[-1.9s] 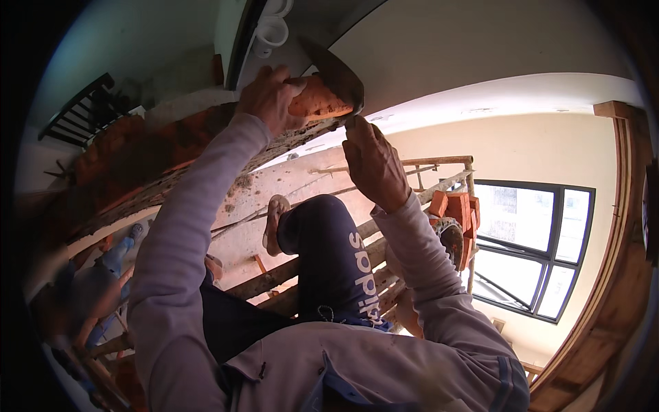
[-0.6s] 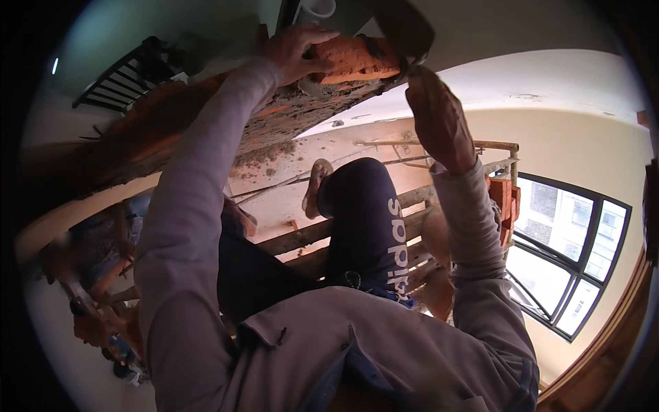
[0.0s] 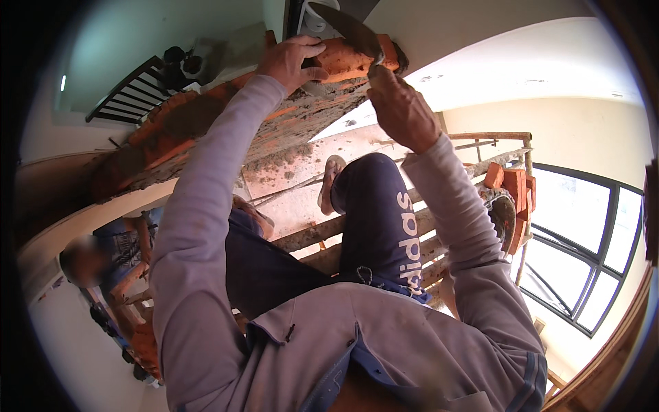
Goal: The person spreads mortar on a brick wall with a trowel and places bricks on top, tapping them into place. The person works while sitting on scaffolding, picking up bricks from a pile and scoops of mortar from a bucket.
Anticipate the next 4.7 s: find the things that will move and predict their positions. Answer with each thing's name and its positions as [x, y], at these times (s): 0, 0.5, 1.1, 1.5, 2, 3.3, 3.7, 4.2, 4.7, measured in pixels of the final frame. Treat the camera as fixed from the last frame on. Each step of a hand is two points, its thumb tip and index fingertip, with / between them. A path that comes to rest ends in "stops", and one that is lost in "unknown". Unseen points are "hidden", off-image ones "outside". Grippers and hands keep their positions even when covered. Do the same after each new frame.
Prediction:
steel trowel with wooden handle: [352, 34] [431, 91] [360, 58] [422, 107] [452, 100] [366, 63] [503, 133] [498, 247] [482, 248]
left hand: [327, 77]/[323, 45] [316, 61]/[321, 42] [304, 58]/[319, 45] [305, 54]/[340, 44] [339, 88]/[346, 58] [382, 179]/[371, 144] [277, 197]/[271, 188] [291, 185]/[277, 183] [288, 184]/[278, 188]
right hand: [378, 90]/[378, 72] [480, 130]/[471, 110] [439, 81]/[435, 67] [469, 144]/[467, 130] [492, 160]/[491, 139] [390, 82]/[362, 57] [533, 196]/[538, 178] [507, 269]/[513, 266] [491, 266]/[487, 274]

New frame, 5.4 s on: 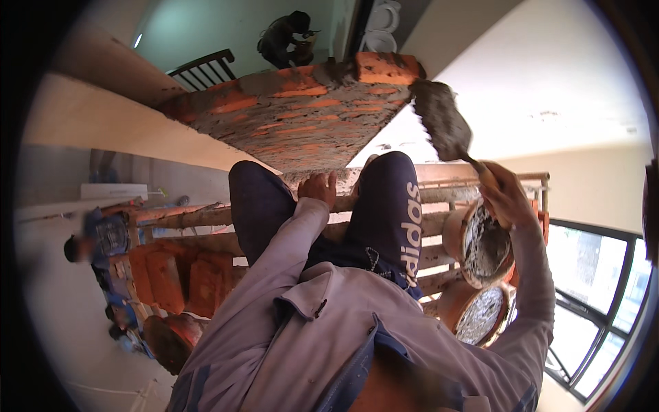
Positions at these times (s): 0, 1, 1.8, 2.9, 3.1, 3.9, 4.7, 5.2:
steel trowel with wooden handle: [446, 126] [346, 105] [518, 191] [480, 266] [494, 258] [302, 67] [345, 66] [324, 110]
left hand: [332, 173]/[324, 176] [341, 187]/[336, 189] [327, 185]/[320, 182] [324, 181]/[316, 178] [321, 178]/[314, 179] [344, 188]/[337, 189] [345, 188]/[337, 192] [344, 195]/[335, 198]
right hand: [480, 187]/[475, 169] [351, 153]/[353, 148] [533, 248]/[537, 241] [486, 291]/[477, 298] [495, 294]/[490, 296] [351, 86]/[335, 73] [380, 115]/[370, 100] [353, 136]/[359, 132]

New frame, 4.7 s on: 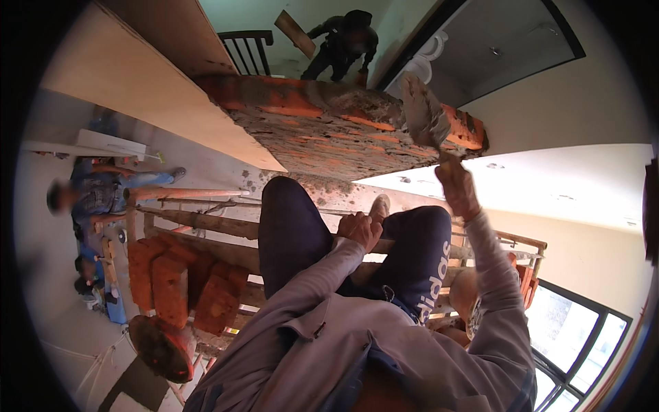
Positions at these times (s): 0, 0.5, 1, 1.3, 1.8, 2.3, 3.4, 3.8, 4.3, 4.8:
steel trowel with wooden handle: [423, 115] [384, 146] [435, 167] [527, 295] [498, 296] [496, 311] [487, 235] [387, 104] [369, 86] [350, 127]
left hand: [377, 226]/[366, 226] [375, 232]/[364, 231] [375, 231]/[365, 227] [366, 237]/[361, 232] [345, 211]/[333, 202] [359, 214]/[345, 208] [388, 230]/[386, 220] [393, 238]/[390, 229] [392, 238]/[385, 229] [393, 238]/[380, 230]
right hand: [440, 175]/[436, 159] [405, 182]/[410, 180] [456, 207]/[460, 205] [536, 336]/[538, 330] [512, 324]/[509, 321] [487, 327]/[481, 334] [492, 291]/[486, 279] [419, 157]/[419, 146] [413, 128]/[400, 108] [386, 172]/[384, 162]

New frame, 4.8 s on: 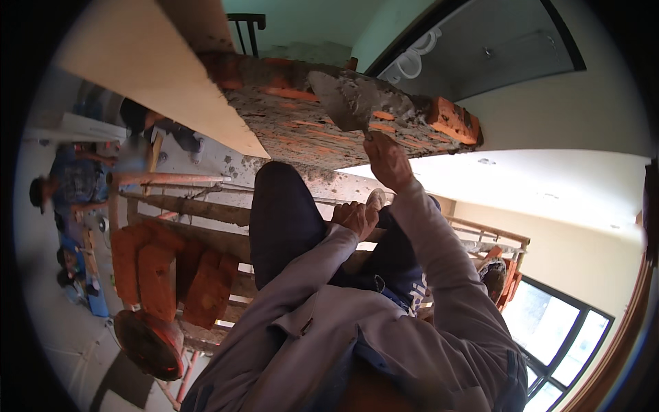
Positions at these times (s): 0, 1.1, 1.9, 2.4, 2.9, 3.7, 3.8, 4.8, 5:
steel trowel with wooden handle: [342, 101] [509, 301] [378, 191] [423, 175] [466, 204] [456, 219] [456, 218] [465, 131] [437, 105]
orange clay brick: [209, 289] [209, 289] [222, 280] [362, 255] [402, 242] [410, 107] [411, 106] [405, 107] [403, 106]
left hand: [375, 215]/[362, 208] [380, 240]/[381, 221] [247, 296]/[207, 259] [343, 236]/[378, 230] [405, 268]/[384, 208] [387, 117]/[411, 79] [387, 117]/[412, 80] [374, 110]/[376, 67] [370, 109]/[382, 69]
right hand: [374, 145]/[372, 136] [498, 316]/[500, 319] [361, 257]/[366, 236] [407, 220]/[406, 207] [425, 228]/[431, 221] [433, 245]/[431, 249] [433, 246]/[431, 249] [444, 172]/[458, 153] [427, 145]/[436, 133]

